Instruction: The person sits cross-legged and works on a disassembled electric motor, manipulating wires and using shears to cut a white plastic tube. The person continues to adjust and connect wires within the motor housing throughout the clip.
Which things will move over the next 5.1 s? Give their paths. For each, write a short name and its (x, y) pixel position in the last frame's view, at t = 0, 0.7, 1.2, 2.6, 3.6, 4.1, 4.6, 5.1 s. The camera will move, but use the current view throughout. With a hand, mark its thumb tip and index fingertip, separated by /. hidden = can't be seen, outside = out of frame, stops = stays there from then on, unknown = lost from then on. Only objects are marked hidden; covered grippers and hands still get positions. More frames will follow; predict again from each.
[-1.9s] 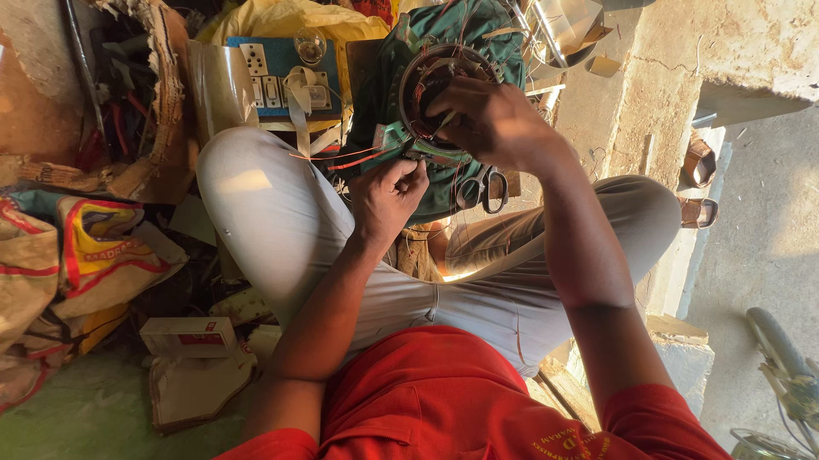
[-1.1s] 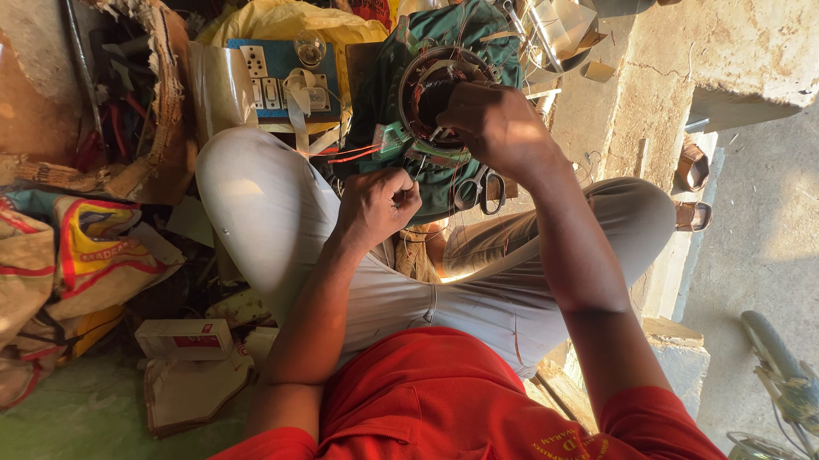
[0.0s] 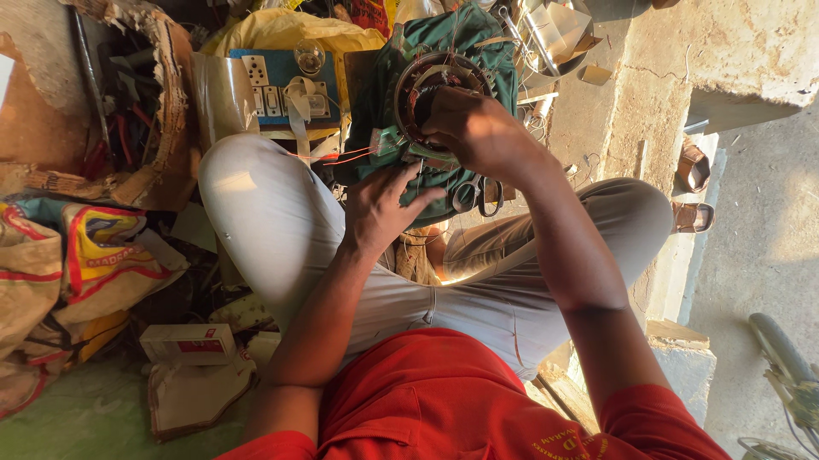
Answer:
white insulating sleeve tube: (420, 166) (418, 170) (413, 175) (422, 165) (422, 185) (427, 188) (435, 196) (435, 196)
left hand: (443, 191)/(420, 162) (422, 188)/(400, 190) (411, 193)/(391, 199) (413, 179)/(415, 166) (418, 215)/(418, 189) (432, 212)/(426, 173) (423, 187)/(423, 168) (419, 135)/(440, 128)
right hand: (430, 145)/(423, 131) (441, 140)/(434, 136) (448, 136)/(427, 119) (437, 145)/(436, 142) (443, 136)/(442, 129) (444, 146)/(440, 133) (450, 150)/(454, 141) (446, 140)/(457, 132)

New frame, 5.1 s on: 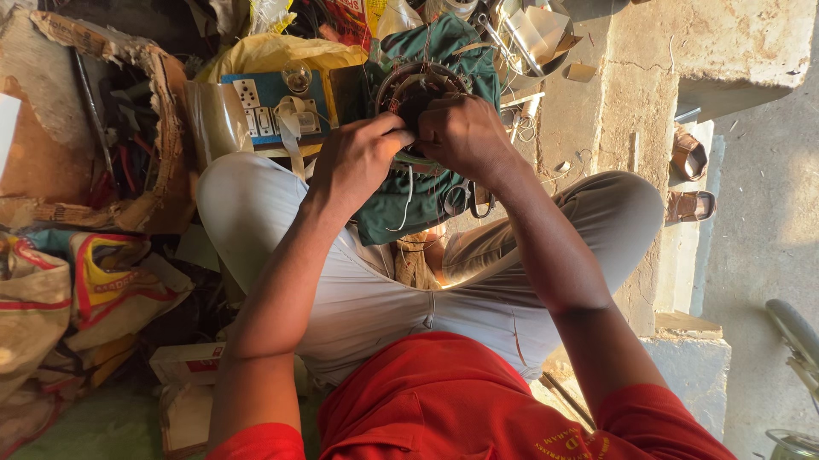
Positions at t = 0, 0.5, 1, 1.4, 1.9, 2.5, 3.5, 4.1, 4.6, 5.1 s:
left hand: (391, 145)/(409, 137) (394, 145)/(401, 147) (426, 148)/(424, 145) (409, 143)/(413, 145) (396, 163)/(411, 142) (403, 171)/(404, 145) (384, 202)/(379, 199) (389, 248)/(378, 252) (417, 236)/(411, 236) (428, 226)/(425, 213)
right hand: (420, 148)/(430, 139) (426, 157)/(426, 148) (442, 151)/(442, 141) (436, 147)/(432, 138) (419, 185)/(423, 137) (423, 168)/(427, 142) (509, 183)/(508, 172) (562, 188)/(562, 180) (548, 191)/(568, 170) (542, 184)/(565, 167)

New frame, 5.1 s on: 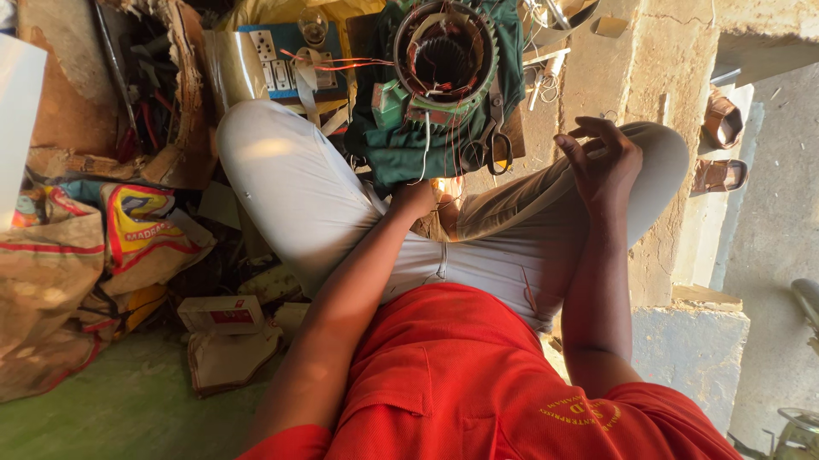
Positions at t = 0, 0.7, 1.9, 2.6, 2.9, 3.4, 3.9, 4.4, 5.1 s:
white insulating sleeve tube: hidden (338, 150) (434, 41) (405, 146) (392, 162) (379, 162) (387, 164) stops
left hand: (435, 187)/(433, 174) (346, 141)/(353, 125) outside/(457, 6) (406, 153)/(413, 138) (415, 149)/(414, 142) (380, 164)/(378, 155) (390, 165)/(386, 156) stops
right hand: (553, 139)/(579, 121) (543, 55)/(548, 33) (494, 47)/(499, 24) (472, 134)/(459, 120) (452, 136)/(442, 124) (433, 173)/(410, 146) (420, 173)/(409, 151) (428, 175)/(409, 148) (428, 175)/(409, 150)

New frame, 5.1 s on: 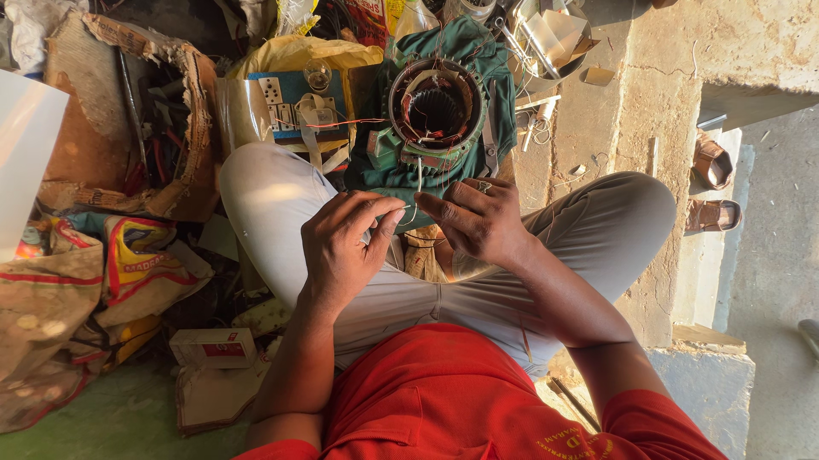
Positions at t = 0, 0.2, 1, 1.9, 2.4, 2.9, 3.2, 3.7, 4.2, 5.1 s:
white insulating sleeve tube: (403, 207) (404, 208) (394, 206) (416, 179) (427, 170) (431, 156) (439, 149) (443, 144) (450, 133) (440, 175)
left hand: (401, 211)/(396, 203) (401, 212)/(397, 204) (392, 207)/(386, 203) (414, 183)/(406, 179) (424, 176)/(418, 169) (431, 162)/(423, 162) (439, 157)/(429, 152) (435, 153)/(426, 152) (447, 139)/(436, 140) (412, 220)/(398, 212)
right hand: (435, 217)/(418, 196) (438, 218)/(419, 197) (434, 211)/(423, 196) (436, 183)/(420, 170) (439, 164)/(438, 155) (449, 145)/(445, 136) (457, 138)/(460, 130) (459, 130)/(462, 119) (465, 124)/(474, 114) (428, 195)/(430, 185)

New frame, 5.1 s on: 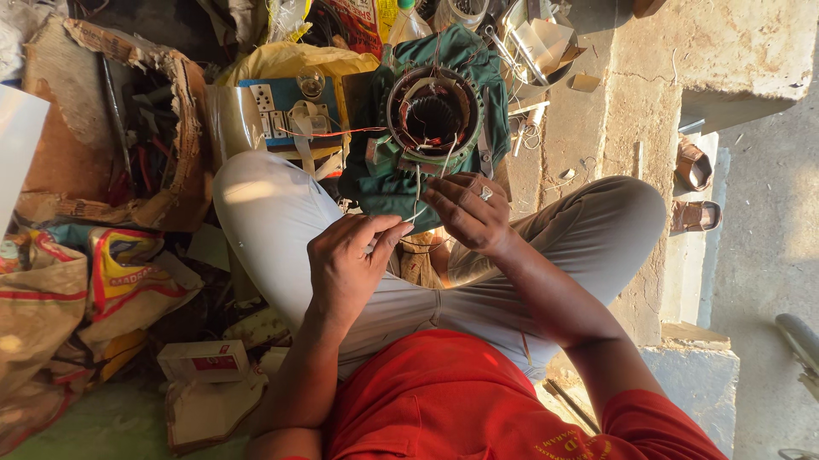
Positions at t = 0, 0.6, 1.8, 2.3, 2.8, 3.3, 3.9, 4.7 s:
white insulating sleeve tube: (436, 181) (453, 183) (432, 170) (436, 162) (422, 148) (426, 153) (434, 163) (460, 160)
left hand: (410, 227)/(395, 219) (444, 231)/(421, 241) (402, 231)/(386, 231) (430, 252)/(408, 245) (409, 190)/(411, 173) (417, 190)/(414, 176) (439, 200)/(432, 186) (453, 198)/(458, 184)
right hand: (424, 201)/(427, 192) (456, 153)/(457, 149) (442, 143)/(444, 128) (422, 184)/(419, 178) (426, 169)/(431, 147) (447, 149)/(448, 114) (452, 149)/(445, 137) (467, 143)/(463, 126)

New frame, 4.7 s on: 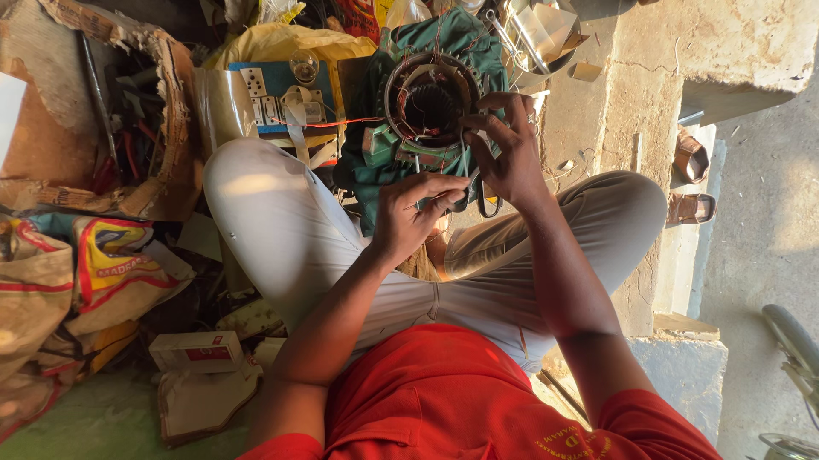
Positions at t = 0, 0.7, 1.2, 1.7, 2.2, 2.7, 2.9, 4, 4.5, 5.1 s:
white insulating sleeve tube: (462, 156) (434, 163) (421, 156) (430, 154) (427, 149) (420, 170) (419, 174) (432, 161) stops
black-handled metal shears: (480, 189) (480, 189) (480, 189) (480, 189) (480, 189) (480, 189) (480, 189) (480, 189) (480, 189) (496, 160)
left hand: (455, 194)/(460, 180) (395, 170)/(397, 167) (384, 168)/(384, 165) (432, 185)/(429, 178) (418, 171)/(421, 159) (411, 196)/(406, 188) (415, 204)/(410, 193) (344, 209)/(346, 204) (387, 235)/(376, 247) (410, 240)/(408, 239)
right hand: (469, 139)/(466, 121) (452, 154)/(456, 140) (449, 156)/(445, 143) (450, 158)/(443, 137) (461, 147)/(457, 140) (439, 170)/(424, 147) (437, 169)/(425, 143) (455, 150)/(454, 129) (518, 183)/(523, 171) (467, 197)/(484, 179)

